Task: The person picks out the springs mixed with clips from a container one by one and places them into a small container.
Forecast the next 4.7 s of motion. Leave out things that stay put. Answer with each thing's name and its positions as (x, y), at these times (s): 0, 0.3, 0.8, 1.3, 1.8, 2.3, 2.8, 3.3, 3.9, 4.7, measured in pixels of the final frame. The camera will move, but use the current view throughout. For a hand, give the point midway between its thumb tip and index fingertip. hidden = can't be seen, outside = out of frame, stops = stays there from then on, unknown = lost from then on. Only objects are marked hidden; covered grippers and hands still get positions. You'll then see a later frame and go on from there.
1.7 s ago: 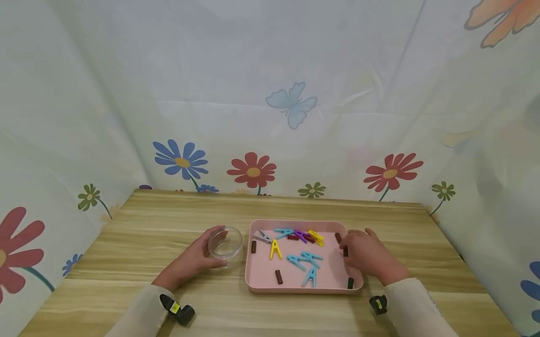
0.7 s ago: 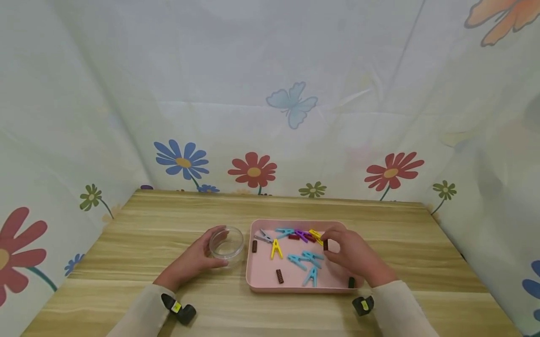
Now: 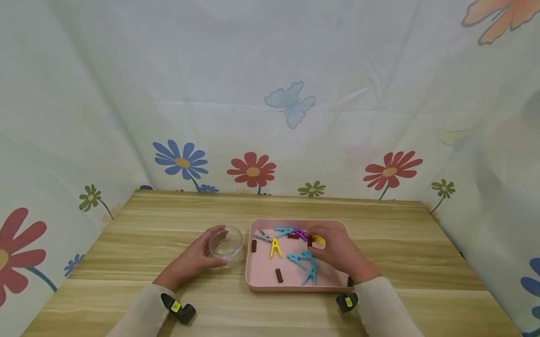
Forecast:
brown spring: (310, 242) (303, 241) (295, 240) (289, 239) (284, 239) (277, 239) (269, 238) (261, 236) (253, 237) (243, 238)
right hand: (299, 242) (293, 240) (284, 240) (279, 239) (274, 239) (268, 240) (260, 238) (251, 236) (244, 236) (235, 238)

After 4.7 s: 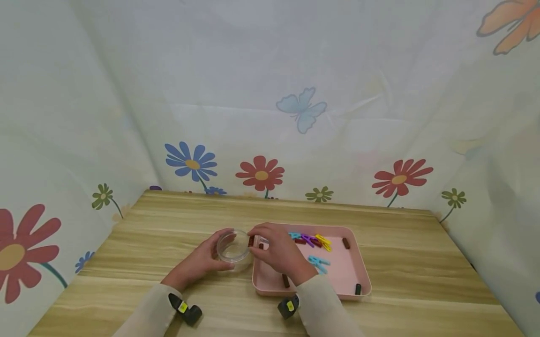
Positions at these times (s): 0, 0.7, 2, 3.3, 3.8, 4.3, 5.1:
right hand: (243, 241) (238, 241) (238, 242) (245, 244) (251, 246) (257, 247) (264, 254)

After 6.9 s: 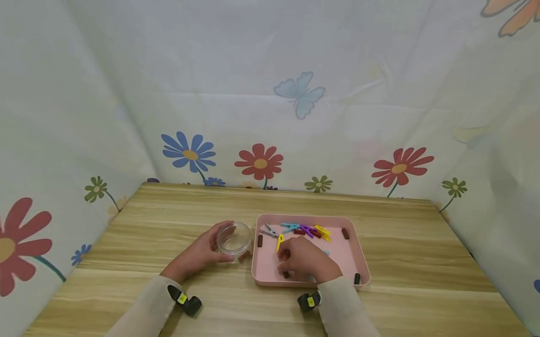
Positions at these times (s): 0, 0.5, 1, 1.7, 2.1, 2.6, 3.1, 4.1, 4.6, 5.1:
brown spring: (286, 274) (283, 271) (281, 261) (278, 247) (274, 243) (269, 236) (260, 232) (247, 228) (242, 229) (240, 230)
right hand: (273, 262) (272, 262) (273, 260) (266, 250) (262, 246) (257, 239) (248, 233) (236, 228) (232, 228) (231, 230)

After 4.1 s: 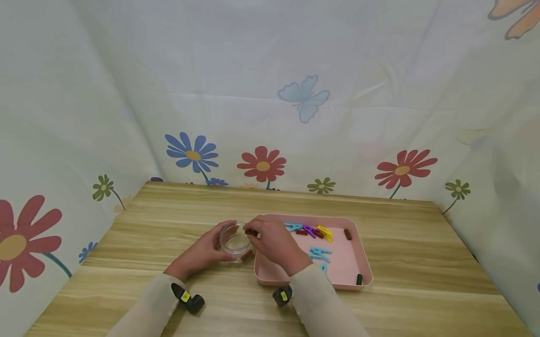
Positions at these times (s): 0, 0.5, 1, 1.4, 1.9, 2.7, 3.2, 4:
right hand: (240, 232) (236, 232) (235, 234) (234, 235) (235, 235) (236, 234) (243, 231) (252, 227)

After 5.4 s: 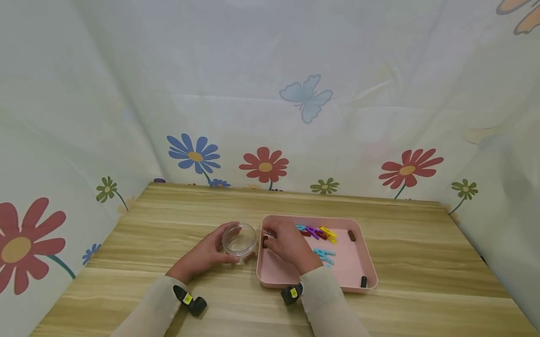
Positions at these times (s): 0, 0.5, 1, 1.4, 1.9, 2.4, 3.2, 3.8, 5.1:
right hand: (258, 235) (258, 238) (257, 240) (256, 240) (257, 243) (258, 244) (256, 247) (256, 249) (256, 243)

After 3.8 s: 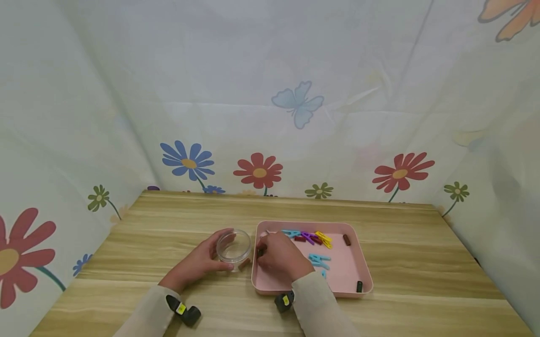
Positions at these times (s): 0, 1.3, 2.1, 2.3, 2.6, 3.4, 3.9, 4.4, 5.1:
brown spring: (260, 252) (258, 247) (254, 243) (252, 242) (250, 241) (245, 244) (244, 243) (238, 245) (238, 245)
right hand: (251, 255) (250, 249) (247, 243) (245, 242) (243, 242) stops

